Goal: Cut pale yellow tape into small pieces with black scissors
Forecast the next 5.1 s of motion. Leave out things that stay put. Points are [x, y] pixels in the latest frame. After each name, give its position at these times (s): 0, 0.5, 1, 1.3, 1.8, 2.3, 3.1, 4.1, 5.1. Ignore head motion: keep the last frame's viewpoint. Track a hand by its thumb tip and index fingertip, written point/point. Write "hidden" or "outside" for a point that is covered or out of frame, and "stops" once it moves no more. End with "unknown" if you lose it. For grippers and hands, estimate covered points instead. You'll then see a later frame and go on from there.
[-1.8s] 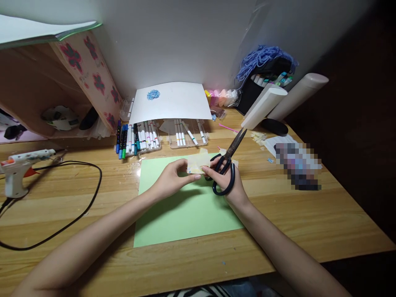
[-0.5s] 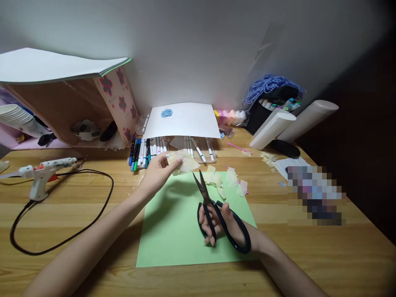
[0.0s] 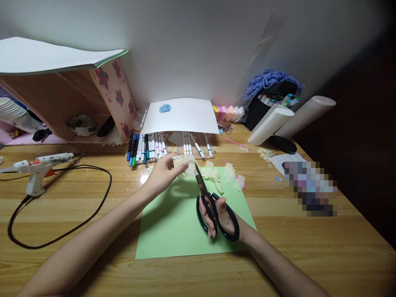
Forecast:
black scissors: [210, 204] [208, 205] [208, 202] [207, 199] [207, 197] [213, 194] [221, 183] [203, 192] [202, 194]
large pale yellow tape piece: [187, 166] [186, 166] [190, 174] [189, 173] [190, 176] [189, 171] [196, 170] [179, 156] [184, 166]
left hand: [189, 163]/[179, 169] [190, 163]/[185, 169] [194, 171]/[194, 174] [193, 168]/[192, 172] [194, 173]/[193, 176] [193, 166]/[187, 177] [197, 173]/[192, 178] [187, 159]/[177, 169] [189, 167]/[186, 172]
right hand: [221, 198]/[201, 213] [218, 206]/[200, 216] [219, 199]/[199, 212] [213, 199]/[200, 210] [217, 194]/[199, 208] [231, 176]/[203, 199] [221, 171]/[208, 185] [208, 193]/[200, 203] [210, 196]/[197, 205]

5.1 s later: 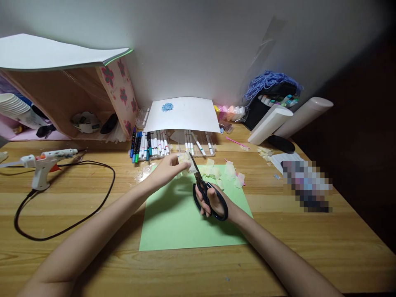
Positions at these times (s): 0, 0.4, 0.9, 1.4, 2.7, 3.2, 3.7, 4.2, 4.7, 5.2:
black scissors: [204, 189] [203, 190] [202, 190] [204, 190] [232, 188] [236, 185] [214, 204] [212, 201] [209, 200] [208, 201]
large pale yellow tape piece: [187, 163] [189, 163] [189, 171] [187, 170] [202, 183] [207, 178] [192, 164] [194, 171] [193, 172] [195, 178]
left hand: [191, 163]/[188, 168] [190, 157]/[189, 164] [191, 164]/[186, 170] [188, 161]/[184, 167] [201, 171]/[191, 182] [206, 179]/[200, 182] [193, 167]/[187, 169] [199, 172]/[193, 179] [199, 174]/[196, 178] [201, 179]/[197, 182]
right hand: [212, 190]/[199, 200] [216, 192]/[197, 201] [216, 193]/[196, 201] [212, 194]/[199, 202] [212, 189]/[216, 188] [223, 178]/[220, 184] [229, 197]/[209, 219] [222, 197]/[206, 213] [219, 202]/[204, 212] [213, 202]/[202, 212]

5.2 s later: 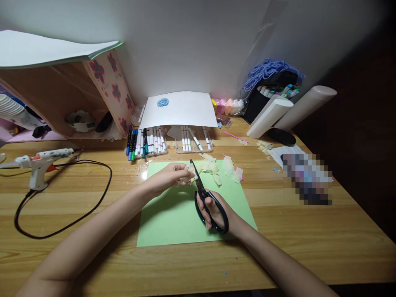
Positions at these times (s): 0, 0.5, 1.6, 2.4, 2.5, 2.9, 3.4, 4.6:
black scissors: [204, 197] [223, 182] [214, 133] [192, 90] [191, 103] [209, 133] [255, 158] [258, 162]
large pale yellow tape piece: [190, 174] [181, 164] [171, 143] hidden hidden hidden hidden hidden
white paper sheet with blue flower: [179, 110] [179, 110] [179, 110] [166, 95] [168, 99] [179, 110] stops
left hand: [197, 175]/[193, 178] [183, 160]/[179, 163] [175, 140]/[169, 145] unknown
right hand: [207, 198]/[199, 207] [233, 168]/[214, 188] [204, 135]/[208, 129] [197, 92]/[196, 90] [195, 103]/[194, 99] [207, 135]/[211, 134] [252, 161]/[259, 164] [239, 165]/[245, 163]

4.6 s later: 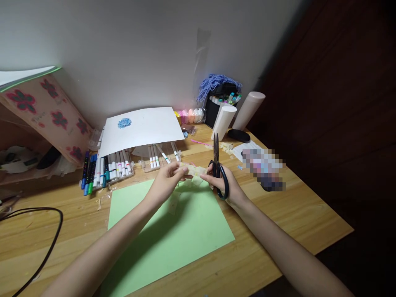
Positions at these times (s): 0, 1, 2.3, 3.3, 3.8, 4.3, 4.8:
black scissors: [217, 168] [213, 177] [216, 172] [214, 174] [217, 169] [237, 159] [213, 174]
pale yellow tape strip: [196, 171] [201, 141] [207, 144] [199, 148] [202, 148] [216, 158] [204, 144]
left hand: [192, 167]/[191, 170] [206, 141]/[202, 144] [214, 144]/[208, 146] [203, 146]/[198, 143] [205, 150]/[198, 144] [217, 162]/[211, 156] [206, 146]/[197, 141]
right hand: [200, 176]/[208, 172] [225, 165]/[202, 185] [226, 166]/[209, 180] [212, 165]/[210, 179] [227, 153]/[208, 177] [218, 159]/[221, 161] [227, 166]/[203, 183]

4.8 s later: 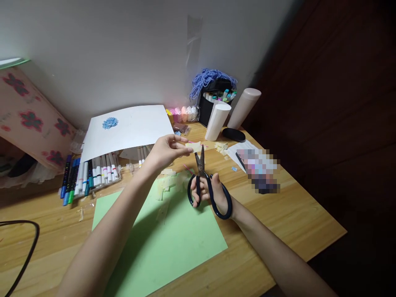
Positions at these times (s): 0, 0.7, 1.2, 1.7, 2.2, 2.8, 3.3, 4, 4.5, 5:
black scissors: [204, 181] [203, 182] [202, 182] [203, 182] [216, 170] [217, 170] [210, 172] [201, 183] stops
pale yellow tape strip: [195, 148] [191, 151] [191, 151] [192, 155] hidden hidden hidden hidden hidden hidden
short pale tape scrap: hidden hidden hidden hidden hidden [194, 172] [195, 173] [190, 147] [193, 152] [190, 153]
left hand: [196, 150]/[187, 143] [196, 153]/[187, 146] [197, 151]/[186, 144] [196, 153]/[188, 147] [194, 162]/[193, 156] [197, 179]/[190, 175] [199, 180]/[192, 182] [189, 148]/[187, 159] [190, 157]/[188, 166] [189, 156]/[187, 164]
right hand: [218, 173]/[194, 190] [210, 180]/[197, 193] [207, 182]/[196, 191] [205, 180]/[196, 192] [231, 152]/[211, 175] [231, 153]/[211, 175] [197, 173]/[199, 175] [211, 173]/[192, 190] [216, 180]/[196, 192] [207, 172]/[196, 189]

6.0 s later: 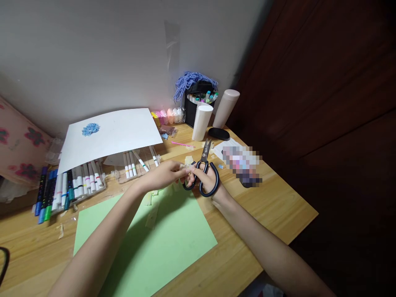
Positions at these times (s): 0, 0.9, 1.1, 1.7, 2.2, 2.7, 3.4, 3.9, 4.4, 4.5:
black scissors: [203, 167] [190, 182] [189, 183] [190, 182] [190, 182] [195, 180] [201, 168] [207, 166] [186, 186] [186, 187]
short pale tape scrap: [190, 168] [177, 153] [177, 154] [174, 154] [175, 156] hidden hidden hidden hidden hidden
pale yellow tape strip: hidden hidden hidden hidden hidden hidden [178, 181] [186, 173] [174, 152] [174, 152]
left hand: [195, 170]/[189, 184] [178, 152]/[174, 166] [179, 153]/[174, 166] [179, 151]/[175, 164] [178, 153]/[176, 165] [172, 160]/[171, 154] [181, 177]/[176, 178] [185, 175]/[180, 179] [172, 150]/[168, 157] [172, 150]/[167, 156]
right hand: [190, 166]/[193, 173] [203, 174]/[185, 194] [201, 176]/[186, 194] [192, 178]/[186, 193] [198, 177]/[186, 193] [207, 157]/[188, 186] [184, 172]/[188, 174] [189, 168]/[194, 170] [196, 175]/[180, 196] [198, 179]/[180, 198]

